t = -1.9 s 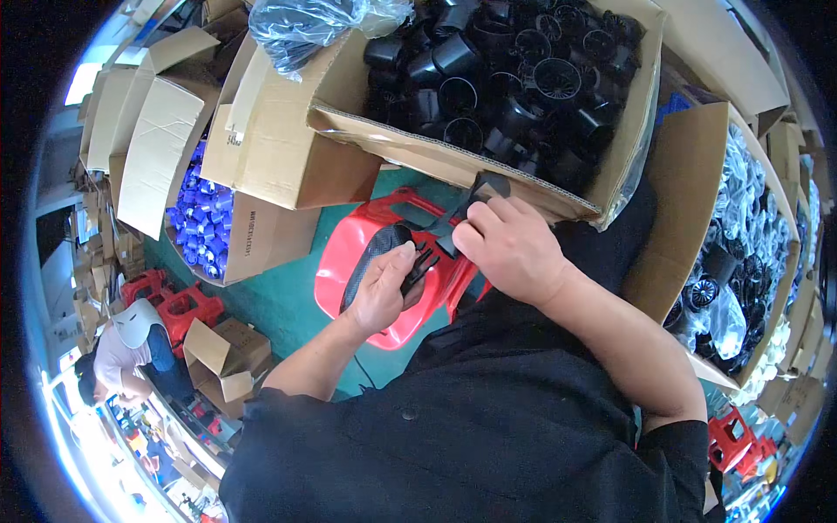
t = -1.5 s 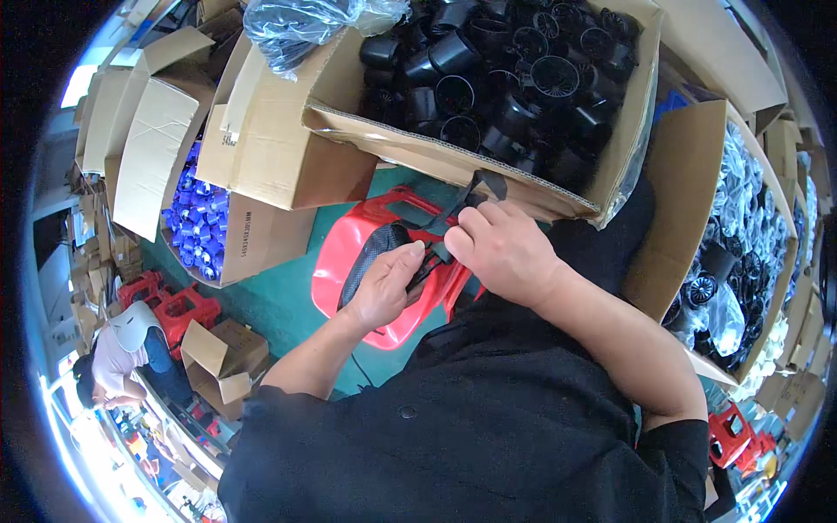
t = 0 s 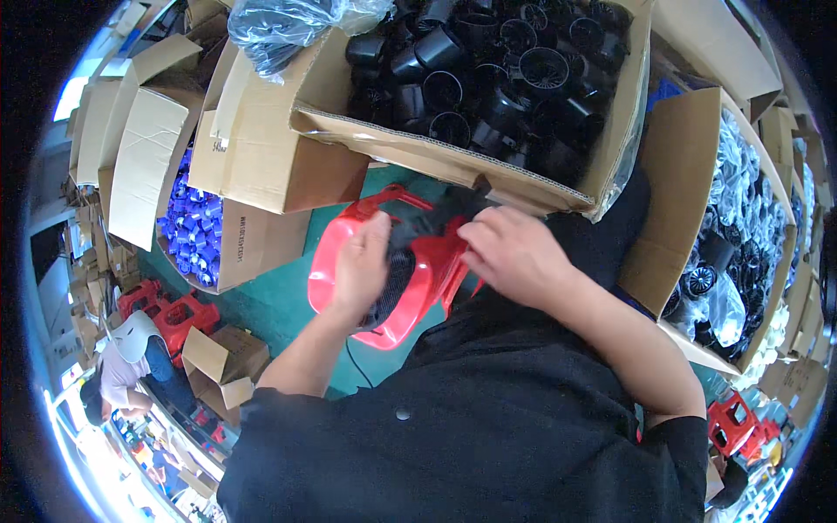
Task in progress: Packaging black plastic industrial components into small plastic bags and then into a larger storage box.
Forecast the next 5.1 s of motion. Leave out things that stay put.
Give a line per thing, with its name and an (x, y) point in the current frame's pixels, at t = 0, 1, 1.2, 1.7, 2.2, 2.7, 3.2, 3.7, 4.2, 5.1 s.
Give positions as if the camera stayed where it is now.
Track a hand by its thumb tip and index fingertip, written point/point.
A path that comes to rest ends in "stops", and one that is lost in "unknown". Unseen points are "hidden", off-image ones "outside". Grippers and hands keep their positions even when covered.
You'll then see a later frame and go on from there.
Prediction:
black pouch with buckle strap: (390, 272) (390, 291) (390, 291) hidden hidden hidden hidden hidden hidden hidden
bunch of clear plastic bags: (726, 311) (726, 311) (726, 311) (728, 302) (713, 297) (724, 292) (722, 292) (714, 298) (725, 312) (691, 310)
black plastic wheel: hidden hidden hidden hidden hidden (719, 283) (716, 294) (712, 307) (710, 307) (707, 288)
left hand: (381, 221)/(392, 247) (384, 217)/(385, 201) (528, 235)/(545, 228) (706, 303)/(725, 297) (692, 283)/(700, 281) (715, 260)/(715, 253) (705, 289)/(716, 283) (715, 278)/(722, 272) (704, 275)/(700, 276) (684, 296)/(680, 293)
right hand: (471, 250)/(473, 237) (599, 299)/(601, 292) (641, 320)/(650, 314) (719, 327)/(728, 320) (716, 319)/(718, 311) (713, 307)/(712, 301) (724, 312)/(718, 302) (722, 306)/(712, 301) (733, 317)/(726, 309) (689, 323)/(692, 331)

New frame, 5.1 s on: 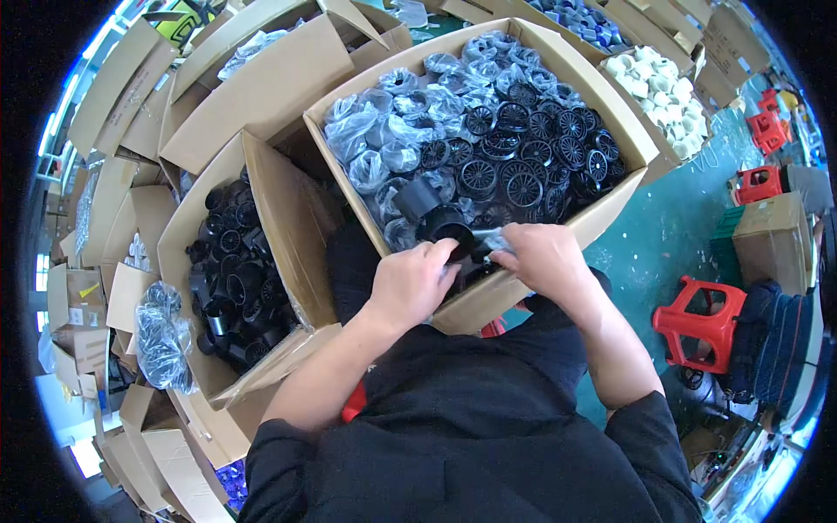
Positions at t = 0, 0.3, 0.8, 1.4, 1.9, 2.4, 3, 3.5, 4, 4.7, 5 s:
bunch of clear plastic bags: (490, 242) (480, 210) (514, 186) (531, 194) (519, 199) (524, 211) (499, 241) (506, 214) (513, 198) (513, 203) (508, 235)
black plastic wheel: (447, 231) (468, 270) stops
black plastic wheel: hidden hidden hidden hidden (391, 196) (399, 197) (447, 215) (454, 206) (476, 186) (470, 200) (469, 218)
left hand: (448, 260)/(440, 265) (458, 287)/(437, 297) (451, 271)/(441, 283) (441, 230)/(437, 219) (435, 222)/(431, 210) (404, 231)/(398, 227) (419, 204)/(420, 200) (416, 212)/(413, 215) (416, 207)/(414, 226) (438, 226)/(433, 232) (443, 215)/(445, 213)
right hand: (502, 252)/(522, 245) (481, 222)/(491, 215) (501, 172)/(501, 171) (542, 154)/(526, 156) (545, 154)/(534, 172) (535, 179)/(541, 195) (488, 204)/(488, 209) (482, 202)/(498, 218) (496, 165)/(518, 185) (514, 140)/(512, 171) (510, 153)/(497, 182)

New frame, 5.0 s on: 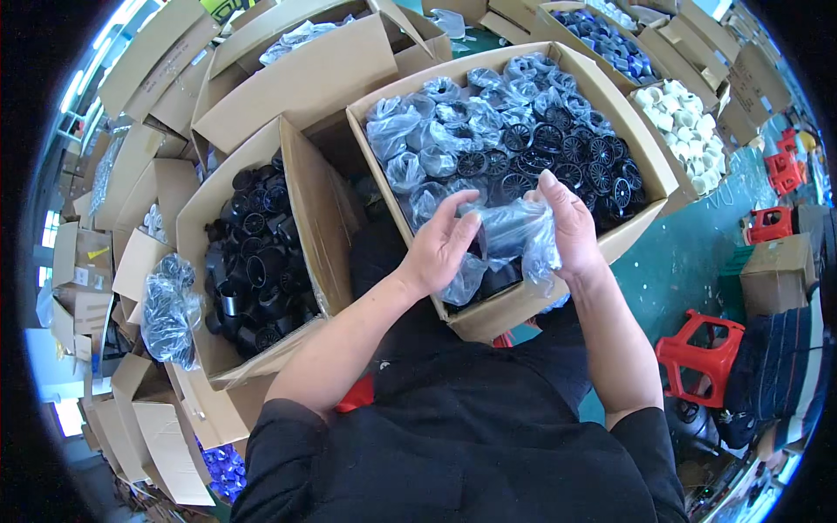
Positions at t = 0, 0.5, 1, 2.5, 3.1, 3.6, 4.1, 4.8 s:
bunch of clear plastic bags: (540, 248) (552, 241) (514, 206) (549, 247) (519, 242) (520, 235) (505, 239) (568, 198)
black plastic wheel: (504, 229) (468, 215) (427, 200) (441, 206) hidden hidden hidden hidden
black plastic wheel: (469, 194) (469, 194) (469, 194) (469, 194) (465, 193) (488, 198) (486, 205) (539, 194)
left hand: (478, 223)/(479, 222) (458, 180)/(449, 197) (514, 208)/(509, 209) (441, 217)/(442, 189) (457, 208)/(453, 204) (471, 196)/(472, 208) (468, 210)/(473, 219) (411, 183)/(408, 179)
right hand: (549, 172)/(533, 198) (580, 174)/(566, 197) (509, 194)/(498, 186) (564, 206)/(549, 229) (532, 223)/(519, 214) (521, 224)/(516, 213) (504, 227)/(502, 228) (571, 181)/(567, 194)

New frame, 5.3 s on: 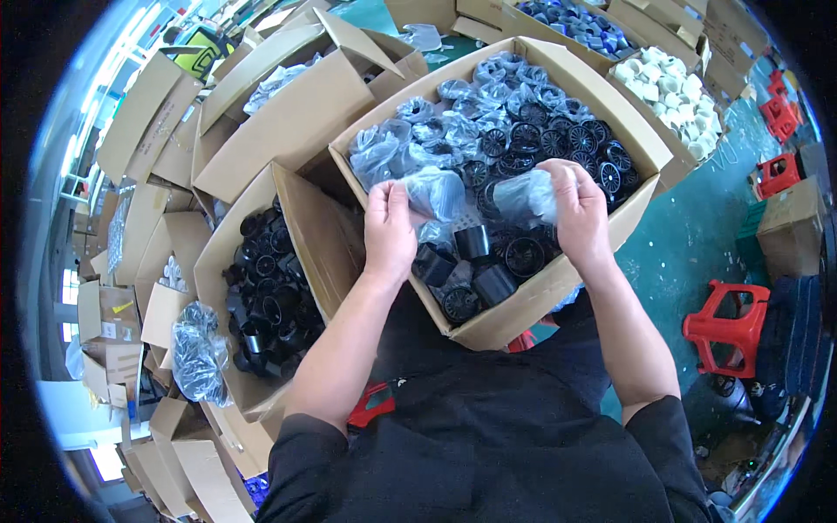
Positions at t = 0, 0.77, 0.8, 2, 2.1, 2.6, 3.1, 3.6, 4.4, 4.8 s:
bunch of clear plastic bags: (551, 199) (501, 239) (500, 239) (544, 211) (546, 211) (546, 214) (543, 213) (513, 212) stops
black plastic wheel: (522, 199) (468, 218) (467, 221) (519, 222) (521, 223) (527, 229) (472, 192) (477, 196) (491, 219) (489, 228)
black plastic wheel: (437, 195) hidden hidden (438, 219) (434, 217) hidden hidden hidden hidden hidden
clear plastic bag: (429, 192) (450, 214) (450, 215) (434, 208) (417, 205) (441, 240) (453, 267) (468, 281) (474, 315) (462, 313)
left hand: (400, 186)/(406, 187) (429, 206)/(432, 200) (437, 210)/(438, 201) (403, 193)/(405, 195) (381, 177)/(385, 179) (510, 244)/(506, 231) (442, 196)/(454, 194) (455, 214)/(477, 210) (477, 249)/(471, 232) (465, 225)/(466, 225)
right hand: (556, 168)/(552, 180) (496, 219)/(504, 230) (496, 219)/(504, 229) (541, 195)/(538, 210) (542, 195)/(538, 209) (549, 193)/(542, 206) (542, 192)/(538, 195) (503, 223)/(507, 197) (512, 208)/(513, 222) (504, 201)/(514, 213)

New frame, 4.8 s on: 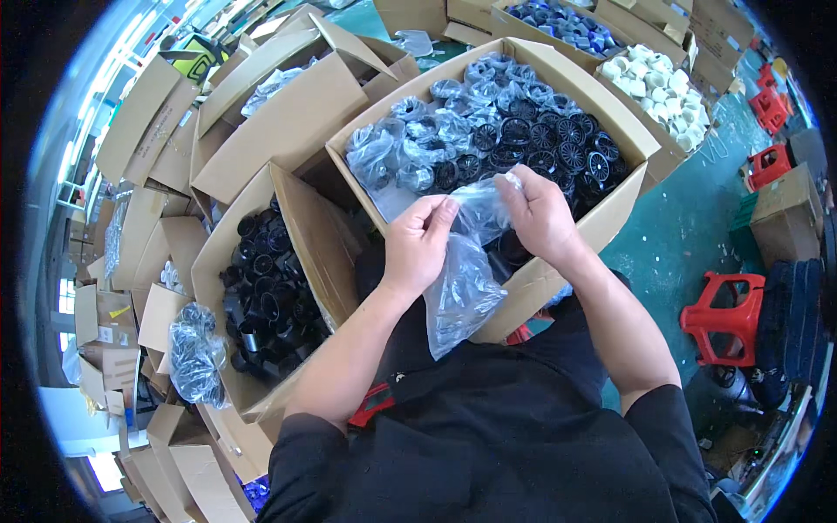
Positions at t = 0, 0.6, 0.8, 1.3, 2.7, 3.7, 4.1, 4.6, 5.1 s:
bunch of clear plastic bags: (504, 194) (449, 234) (477, 232) (541, 181) (499, 239) (513, 229) (514, 223) (520, 208) (501, 224)
black plastic wheel: (484, 212) (509, 198) (509, 198) hidden hidden hidden hidden hidden hidden
clear plastic bag: (460, 294) (441, 300) hidden hidden hidden hidden hidden hidden hidden
black plastic wheel: (416, 177) (416, 177) (416, 177) (416, 177) (464, 213) hidden hidden hidden hidden
black plastic wheel: hidden hidden hidden hidden hidden hidden hidden (427, 217) (444, 202)
left hand: (460, 209)/(461, 210) (414, 175)/(429, 188) (451, 213)/(457, 220) (481, 225)/(480, 214) (428, 195)/(436, 199) (406, 137)/(404, 142) (494, 186)/(495, 183) (424, 219)/(424, 205) (415, 192)/(422, 184)
right hand: (497, 185)/(507, 197) (462, 239)/(478, 182) (474, 253)/(474, 211) (542, 187)/(550, 168) (496, 216)/(502, 228) (511, 200)/(511, 201) (504, 216)/(503, 197) (524, 193)/(522, 180) (499, 212)/(502, 200)

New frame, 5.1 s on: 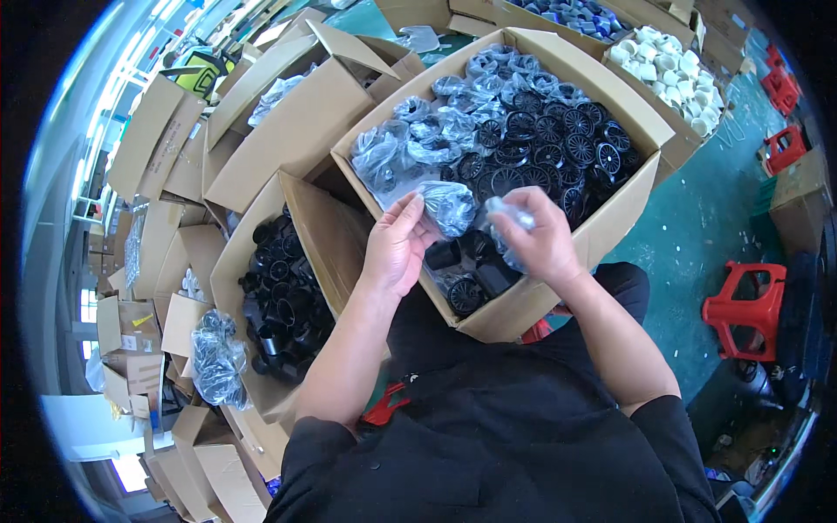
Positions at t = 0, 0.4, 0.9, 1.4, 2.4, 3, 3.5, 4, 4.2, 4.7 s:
bunch of clear plastic bags: (506, 229) (493, 233) (522, 221) (524, 220) (514, 194) (537, 190) (526, 219) (520, 212) (520, 217) (522, 228)
black plastic wheel: (449, 209) (439, 207) (402, 197) (396, 182) (401, 212) stops
left hand: (416, 202)/(424, 193) (415, 208)/(419, 199) (391, 197)/(393, 199) (360, 170)/(360, 176) (475, 226)/(473, 212) (480, 226)/(476, 218) (449, 200)/(446, 190) (459, 282)/(458, 269) (456, 293)/(455, 277) (463, 295)/(461, 268)
right hand: (503, 217)/(506, 204) (489, 215)/(488, 203) (522, 195)/(520, 195) (527, 189)/(527, 190) (522, 154)/(514, 155) (557, 154)/(556, 156) (527, 175)/(531, 159) (526, 193)/(526, 186) stops

